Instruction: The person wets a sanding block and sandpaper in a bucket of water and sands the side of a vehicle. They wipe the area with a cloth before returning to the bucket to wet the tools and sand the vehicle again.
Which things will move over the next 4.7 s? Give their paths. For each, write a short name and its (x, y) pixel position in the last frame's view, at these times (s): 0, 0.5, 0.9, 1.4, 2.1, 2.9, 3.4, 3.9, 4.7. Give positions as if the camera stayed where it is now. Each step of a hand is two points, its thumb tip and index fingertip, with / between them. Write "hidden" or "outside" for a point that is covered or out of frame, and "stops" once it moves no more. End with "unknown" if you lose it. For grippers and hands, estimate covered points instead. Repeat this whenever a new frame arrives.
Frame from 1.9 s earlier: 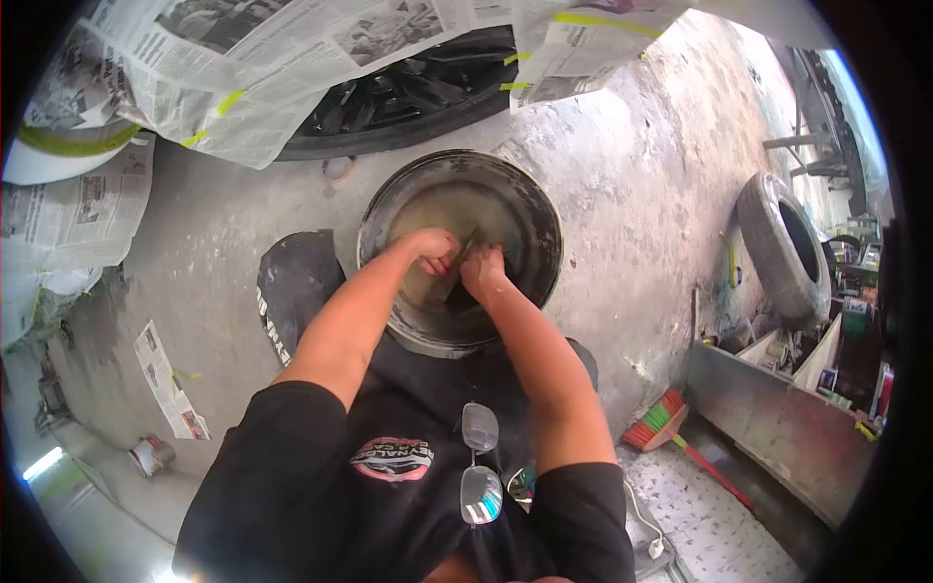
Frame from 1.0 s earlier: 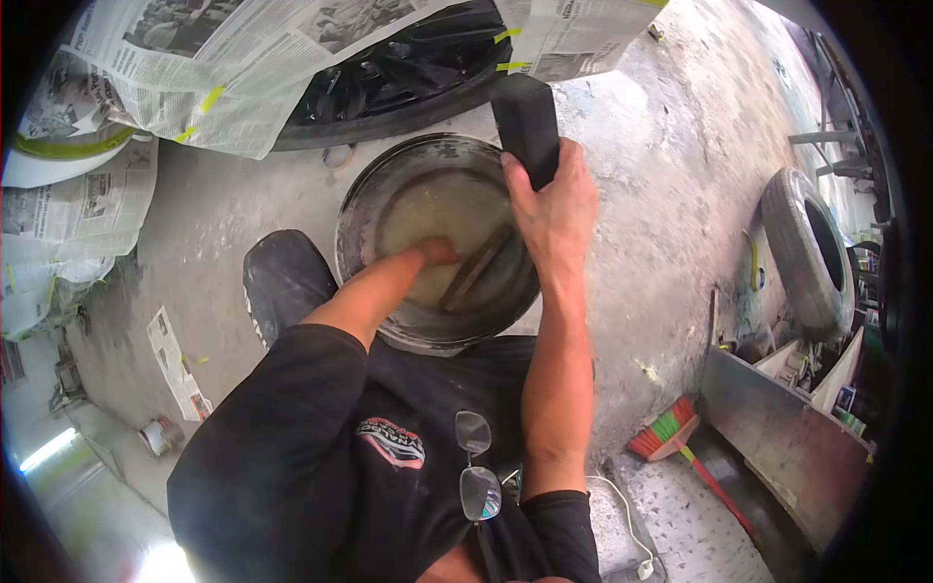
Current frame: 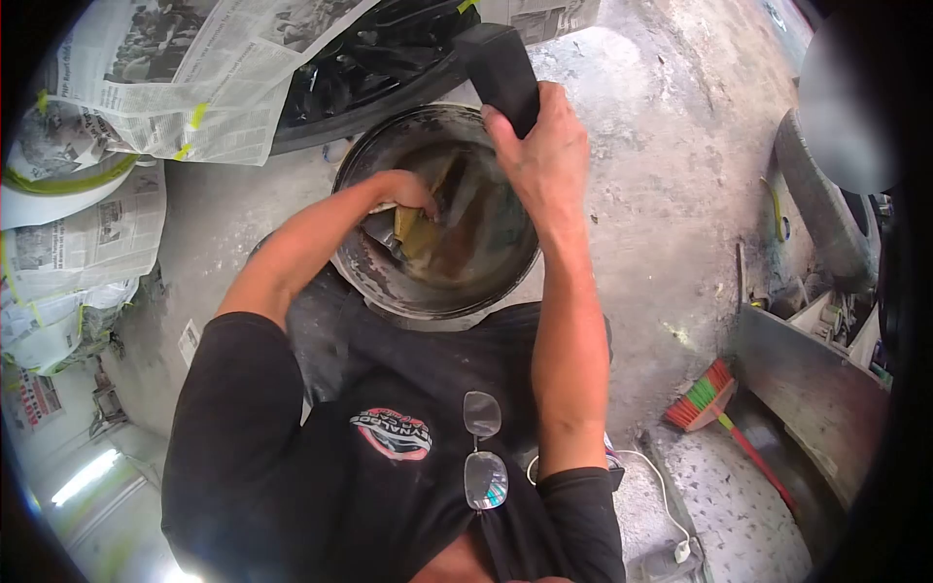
black sanding block: (503, 80) (550, 119) (483, 140) (457, 131) (468, 129) (533, 167) (551, 146) (581, 148) hidden
worn black sandpaper with yellow back: (414, 229) (434, 195) (434, 210) (431, 220) (447, 134) (514, 109) (538, 85) (553, 105) (443, 201)
green and white toothbrush: hidden (354, 222) (398, 240) (444, 164) (429, 174) (441, 128) (445, 259) hidden hidden
folded yellow sandpaper: hidden hidden hidden hidden hidden hidden hidden (432, 176) (386, 138)
left hand: (434, 219)/(421, 212) (435, 205)/(437, 211) (441, 225)/(449, 207) (431, 212)/(442, 200) (405, 132)/(442, 130) (401, 137)/(429, 145) (474, 206)/(488, 192) (442, 173)/(454, 159) (384, 137)/(380, 129)
right hand: (492, 114)/(532, 99) (543, 114)/(544, 126) (477, 139)/(493, 150) (445, 132)/(471, 132) (446, 168)/(488, 125) (544, 126)/(531, 110) (572, 103)/(561, 77) (590, 113)/(586, 86) (447, 172)/(476, 159)

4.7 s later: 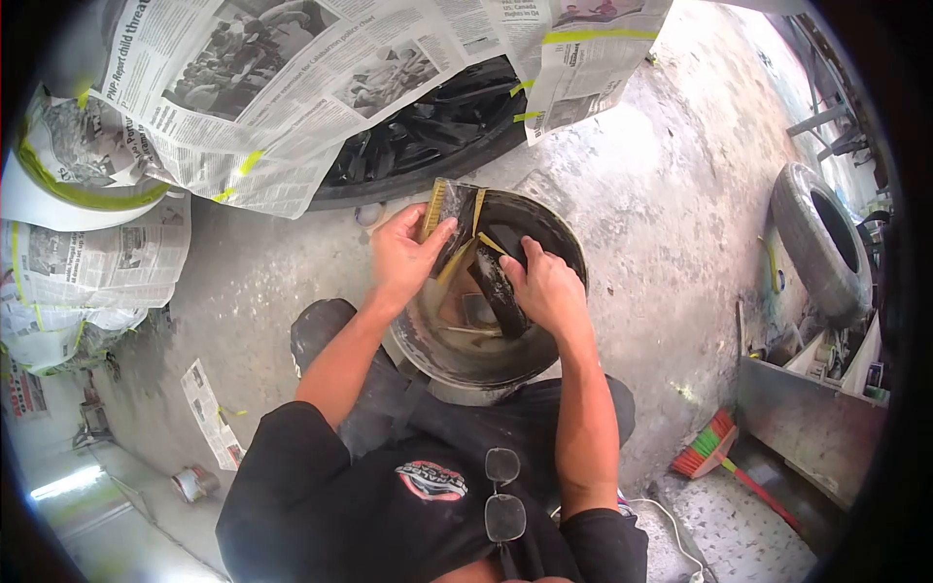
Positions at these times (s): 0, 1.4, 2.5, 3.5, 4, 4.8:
black sanding block: hidden hidden (586, 169) (678, 240) (715, 357) (548, 204)
worn black sandpaper with yellow back: (499, 284) (560, 193) (503, 143) (572, 180) (716, 379) (716, 379)
left hand: (452, 221)/(446, 212) (477, 310)/(470, 274) (506, 171)/(546, 175) (505, 179)/(553, 213) (493, 280)/(490, 269) (483, 279)/(481, 278)
right hand: (506, 259)/(527, 246) (649, 194)/(616, 183) (579, 215)/(598, 192) (681, 235)/(659, 214) (720, 350)/(718, 360) (527, 237)/(571, 211)

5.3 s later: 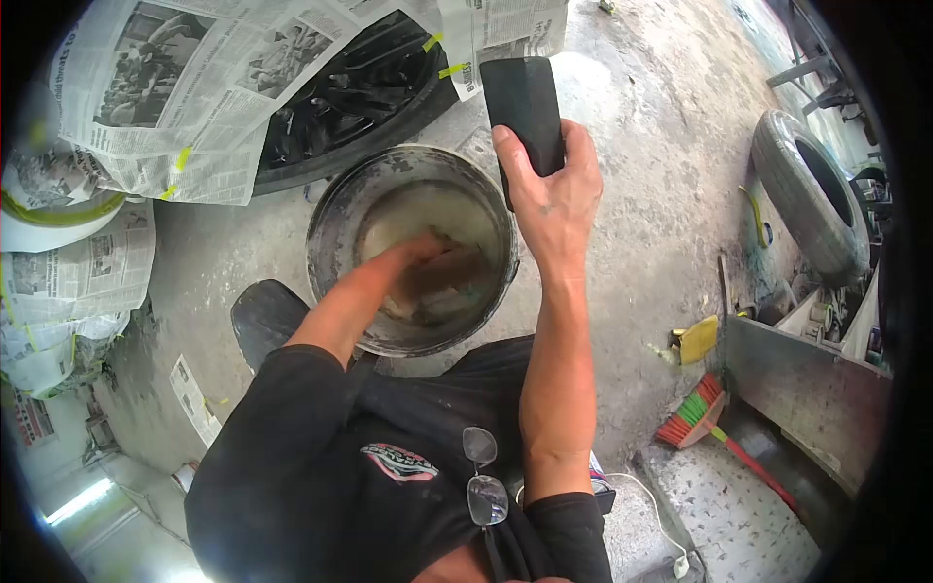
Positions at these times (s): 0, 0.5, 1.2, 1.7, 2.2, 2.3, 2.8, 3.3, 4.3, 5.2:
black sanding block: (525, 128) (490, 158) (594, 176) (550, 163) (545, 152) (549, 150) (545, 138) (527, 139) (483, 142) (539, 131)
green and white toothbrush: hidden hidden hidden hidden hidden hidden (427, 236) (447, 273) stops
gray-green sandpaper with yellow edge: hidden (427, 192) (514, 170) (473, 169) (477, 159) (483, 157) (478, 146) (474, 151) (435, 140) (463, 132)
gray sandpaper with printed yellow back: hidden hidden hidden hidden (403, 289) (405, 292) (405, 264) (424, 211) (411, 142) (464, 175)
left hand: (455, 256)/(452, 244) (409, 190)/(427, 177) (461, 233)/(472, 241) (454, 288)/(450, 275) (434, 289)/(433, 272) (434, 288)/(433, 272) (405, 235)/(422, 231) (389, 243)/(412, 224) (373, 149)/(422, 139) (415, 245)/(410, 224)
right hand: (503, 134)/(547, 128) (486, 150)/(487, 157) (602, 163)/(580, 171) (543, 146)/(535, 149) (533, 140)/(534, 145) (540, 137)/(537, 141) (535, 125)/(535, 134) (519, 128)/(527, 140) (469, 133)/(465, 130) (536, 110)/(523, 101)

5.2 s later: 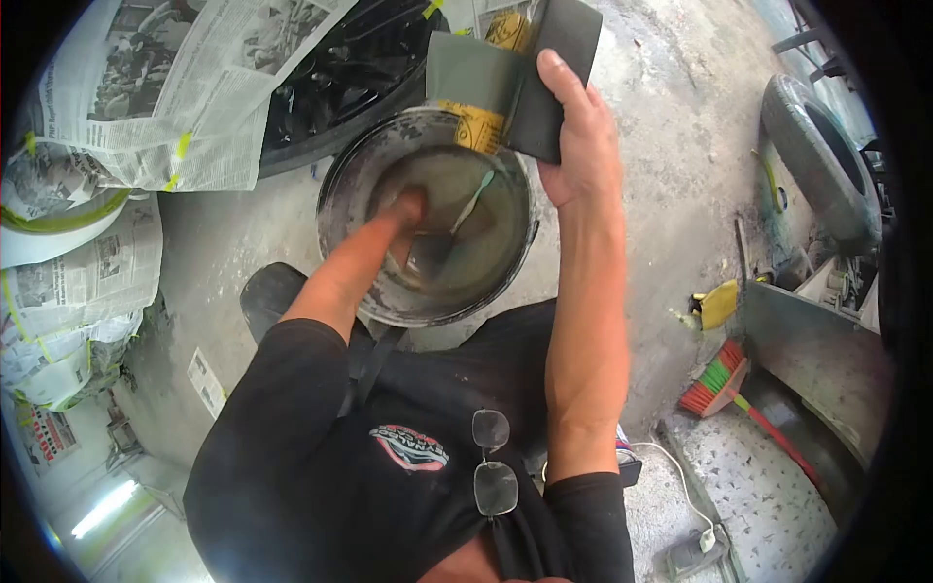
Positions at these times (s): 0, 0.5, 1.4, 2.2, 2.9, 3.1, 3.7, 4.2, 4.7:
black sanding block: (553, 80) (569, 80) (459, 162) (403, 136) (363, 142) (361, 150) (397, 153) (411, 169) (422, 182)
gray-green sandpaper with yellow edge: (474, 85) (489, 82) (426, 135) (362, 117) hidden hidden hidden hidden hidden
gray sandpaper with printed yellow back: (478, 128) (500, 129) hidden hidden hidden hidden hidden hidden hidden
folded yellow sandpaper: hidden hidden (382, 168) (377, 152) (340, 166) (331, 168) (391, 164) hidden hidden
left hand: (428, 216)/(421, 195) (460, 230)/(458, 221) (384, 173)/(386, 158) (352, 137)/(338, 119) (333, 139)/(365, 115) (333, 139)/(362, 119) (368, 126)/(395, 126) (445, 201)/(444, 202) (411, 164)/(411, 171)
right hand: (549, 57)/(534, 53) (566, 58)/(554, 57) (445, 166)/(483, 146) (378, 136)/(393, 125) (360, 158)/(368, 89) (353, 175)/(360, 104) (368, 160)/(400, 114) (442, 210)/(455, 194) (422, 150)/(442, 164)

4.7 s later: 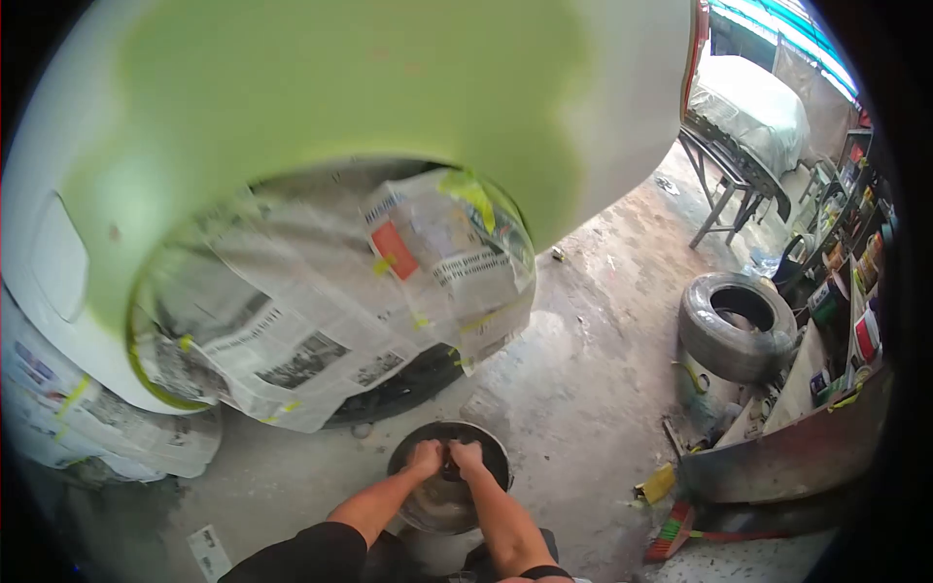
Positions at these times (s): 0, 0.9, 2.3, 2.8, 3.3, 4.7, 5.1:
black sanding block: (448, 458) (400, 58) outside outside outside hidden hidden
left hand: (442, 448)/(440, 451) (133, 47)/outside unknown
right hand: (450, 441)/(458, 447) (357, 58)/(460, 57) outside outside outside unknown

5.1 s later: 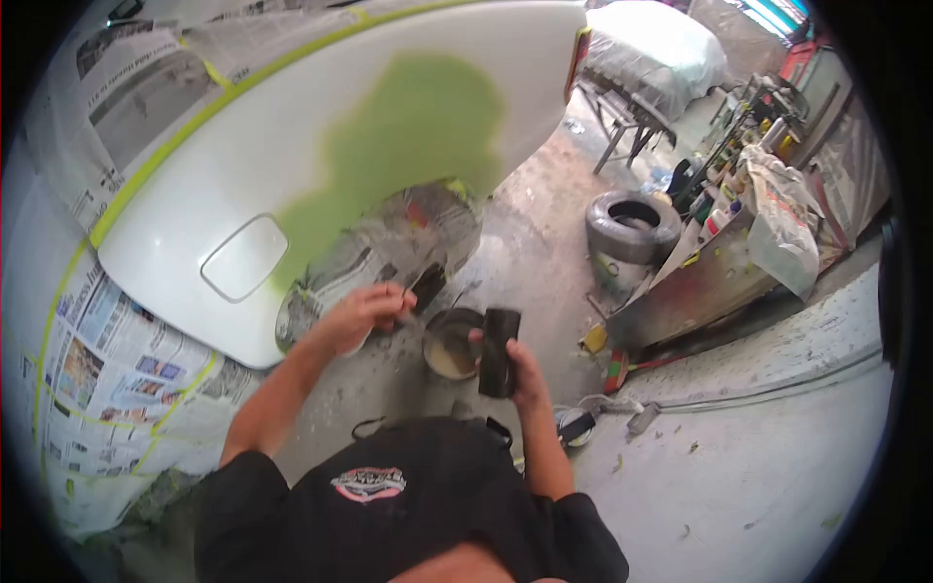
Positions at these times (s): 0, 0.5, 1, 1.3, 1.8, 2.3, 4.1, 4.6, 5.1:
black sanding block: (499, 351) (515, 325) (602, 385) (646, 448) (633, 423) (528, 306) hidden hidden (297, 259)
thin-framed eyeglasses: (423, 321) (411, 332) (398, 405) (408, 443) hidden hidden hidden hidden hidden
left hand: (398, 300)/(409, 301) (351, 307)/(369, 301) (308, 413)/(314, 401) (305, 482)/(295, 468) (197, 566)/outside (146, 549)/(135, 560) unknown
right hand: (514, 341)/(487, 330) (547, 334)/(490, 268) (632, 360)/(583, 335) (678, 411)/(655, 398) (698, 415)/(667, 332) (539, 299)/(527, 277) unknown

